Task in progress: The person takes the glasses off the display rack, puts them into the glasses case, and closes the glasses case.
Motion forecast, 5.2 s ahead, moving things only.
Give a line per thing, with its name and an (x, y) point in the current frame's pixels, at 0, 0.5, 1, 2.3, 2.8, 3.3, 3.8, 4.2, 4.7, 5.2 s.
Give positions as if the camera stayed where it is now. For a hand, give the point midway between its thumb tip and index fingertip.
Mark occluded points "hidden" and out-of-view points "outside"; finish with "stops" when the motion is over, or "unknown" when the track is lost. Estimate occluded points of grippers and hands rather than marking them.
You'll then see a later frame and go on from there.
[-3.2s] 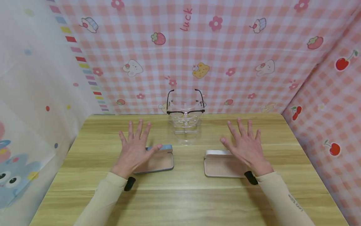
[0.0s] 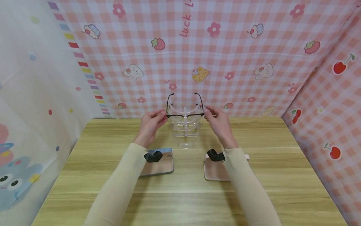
black-framed glasses: (185, 116) (185, 116) (185, 116) (186, 122) (187, 127) (187, 132) (187, 137) (187, 140) stops
left hand: (165, 111) (167, 111) (167, 111) (166, 115) (166, 120) (166, 125) (165, 130) (165, 133) stops
right hand: (203, 108) (201, 108) (202, 107) (203, 113) (205, 118) (206, 122) (205, 127) (204, 132) (203, 136) (202, 138)

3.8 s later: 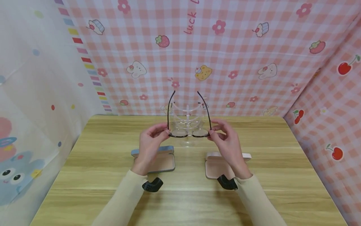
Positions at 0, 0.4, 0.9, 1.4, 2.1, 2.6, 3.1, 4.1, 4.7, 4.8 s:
left hand: (168, 128) (168, 131) (167, 132) (167, 133) (167, 133) (167, 133) (167, 133) (169, 136) stops
right hand: (208, 126) (207, 131) (206, 134) (205, 136) (204, 137) stops

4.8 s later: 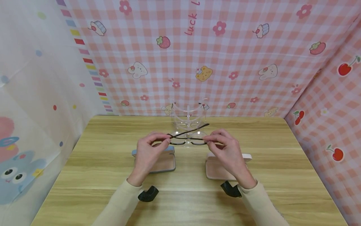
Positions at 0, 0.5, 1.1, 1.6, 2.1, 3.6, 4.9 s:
black-framed glasses: (188, 140) (189, 140) (188, 140) (190, 141) (193, 142) (208, 154) (219, 163)
left hand: (170, 138) (170, 139) (170, 139) (172, 140) (174, 142) (187, 151) (198, 158)
right hand: (204, 139) (204, 139) (204, 139) (206, 140) (210, 142) (226, 152) (235, 160)

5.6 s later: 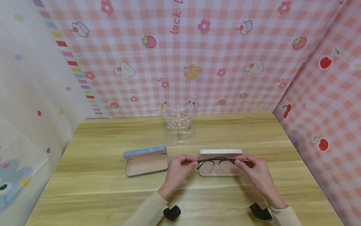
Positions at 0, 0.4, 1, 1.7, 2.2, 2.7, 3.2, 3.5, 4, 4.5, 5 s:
left hand: (196, 160) (198, 161) (200, 161) (200, 161) (200, 161) (200, 162) (195, 151) (199, 149) (200, 150) (201, 152) (201, 155)
right hand: (231, 158) (233, 159) (234, 160) (233, 161) (233, 162) (233, 161) (242, 152) (236, 150) (233, 150) (231, 151) (232, 154)

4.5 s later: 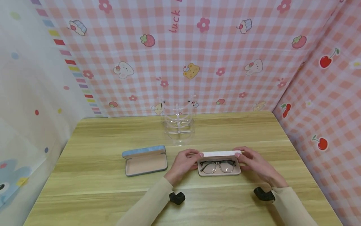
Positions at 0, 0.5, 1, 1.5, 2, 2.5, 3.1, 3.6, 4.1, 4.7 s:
left hand: (200, 152) (200, 154) (201, 158) (200, 158) (200, 159) (200, 160) (200, 162) (184, 154) (160, 139) (156, 120)
right hand: (231, 151) (231, 154) (232, 157) (231, 158) (231, 159) (231, 160) (230, 163) (225, 148) (213, 134) (203, 120)

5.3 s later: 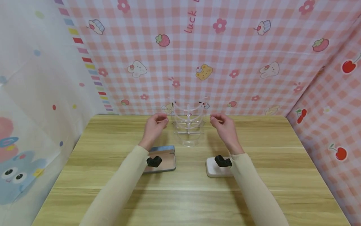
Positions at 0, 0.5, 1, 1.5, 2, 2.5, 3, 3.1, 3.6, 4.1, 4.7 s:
clear glasses with gold temples: (188, 122) (188, 122) (189, 122) (189, 122) (188, 125) (188, 132) (188, 137) (188, 139) (189, 145) (190, 148) (190, 151)
left hand: (168, 117) (170, 118) (171, 118) (171, 118) (170, 119) (169, 124) (168, 130) (168, 131) (169, 136) (170, 140) (170, 144)
right hand: (209, 116) (206, 116) (204, 117) (203, 116) (204, 119) (205, 124) (205, 130) (205, 131) (206, 136) (208, 138) (208, 141)

